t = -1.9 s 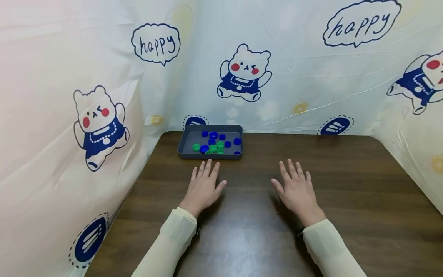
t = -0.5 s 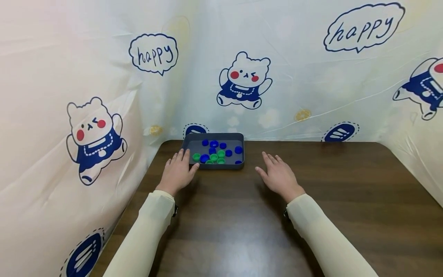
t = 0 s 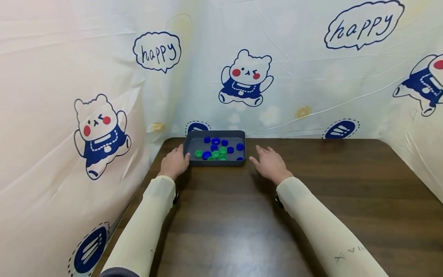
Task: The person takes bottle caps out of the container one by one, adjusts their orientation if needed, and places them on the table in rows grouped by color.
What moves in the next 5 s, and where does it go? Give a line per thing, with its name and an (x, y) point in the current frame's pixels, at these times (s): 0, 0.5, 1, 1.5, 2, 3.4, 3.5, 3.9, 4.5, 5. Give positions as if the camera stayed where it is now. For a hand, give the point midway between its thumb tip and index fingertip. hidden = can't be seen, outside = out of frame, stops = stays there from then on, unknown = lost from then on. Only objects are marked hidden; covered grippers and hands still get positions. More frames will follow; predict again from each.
gray rectangular tray: (215, 148) (215, 148) (215, 149) (218, 149) (226, 153) (244, 162) (245, 162) (249, 166) (256, 170) (260, 174)
left hand: (178, 149) (176, 153) (175, 154) (178, 155) (185, 158) (203, 170) (203, 171) (208, 174) (214, 178) (218, 182)
right hand: (248, 153) (241, 152) (239, 155) (241, 156) (251, 160) (274, 171) (275, 173) (280, 176) (288, 181) (293, 187)

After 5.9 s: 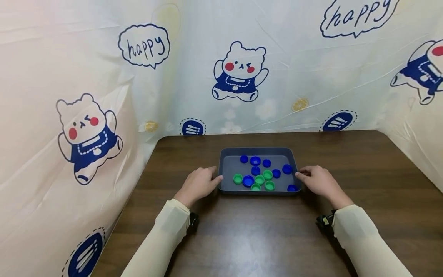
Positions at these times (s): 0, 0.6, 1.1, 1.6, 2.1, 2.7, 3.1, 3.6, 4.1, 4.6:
left hand: (214, 175) (223, 165) (236, 160) (243, 159) (245, 158) (250, 157) (253, 160) stops
right hand: (291, 174) (288, 155) (284, 154) stops

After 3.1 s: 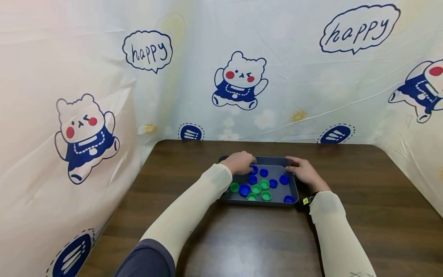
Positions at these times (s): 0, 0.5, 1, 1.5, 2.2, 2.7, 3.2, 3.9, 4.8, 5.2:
blue bottle cap: (253, 170) (253, 169) (255, 169) (252, 167) (246, 162) (235, 159) (222, 160) (210, 164) (205, 171) (205, 171)
left hand: (249, 167) (250, 169) (251, 171) (249, 169) (243, 164) (231, 162) (218, 162) (206, 166) (201, 172) (201, 173)

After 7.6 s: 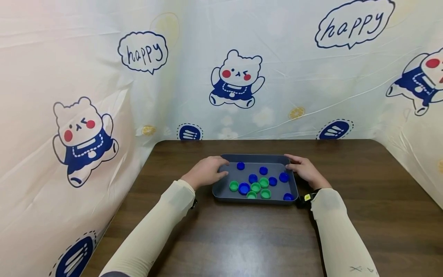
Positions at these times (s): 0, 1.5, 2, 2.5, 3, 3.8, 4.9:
blue bottle cap: (244, 188) (244, 188) (244, 187) (245, 187) (244, 188) (245, 185) (236, 176)
left hand: (222, 170) (241, 187) (242, 189) (242, 190) (243, 190) (243, 187) (234, 177)

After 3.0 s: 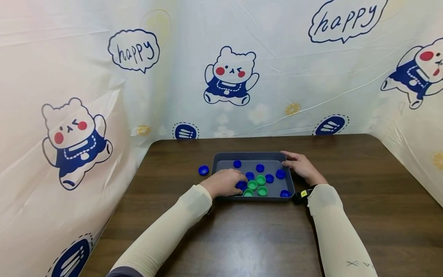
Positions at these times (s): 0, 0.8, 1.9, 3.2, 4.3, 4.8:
blue bottle cap: (241, 185) (241, 183) (232, 174) (206, 163) (190, 163) (190, 165)
left hand: (239, 188) (239, 185) (229, 175) (203, 165) (188, 165) unknown

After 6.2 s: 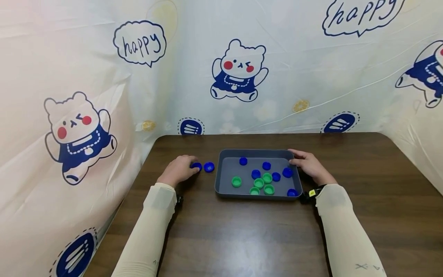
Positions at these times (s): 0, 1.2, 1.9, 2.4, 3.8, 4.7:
left hand: (192, 165) (223, 161) (235, 164) (242, 163) (257, 171) (256, 173)

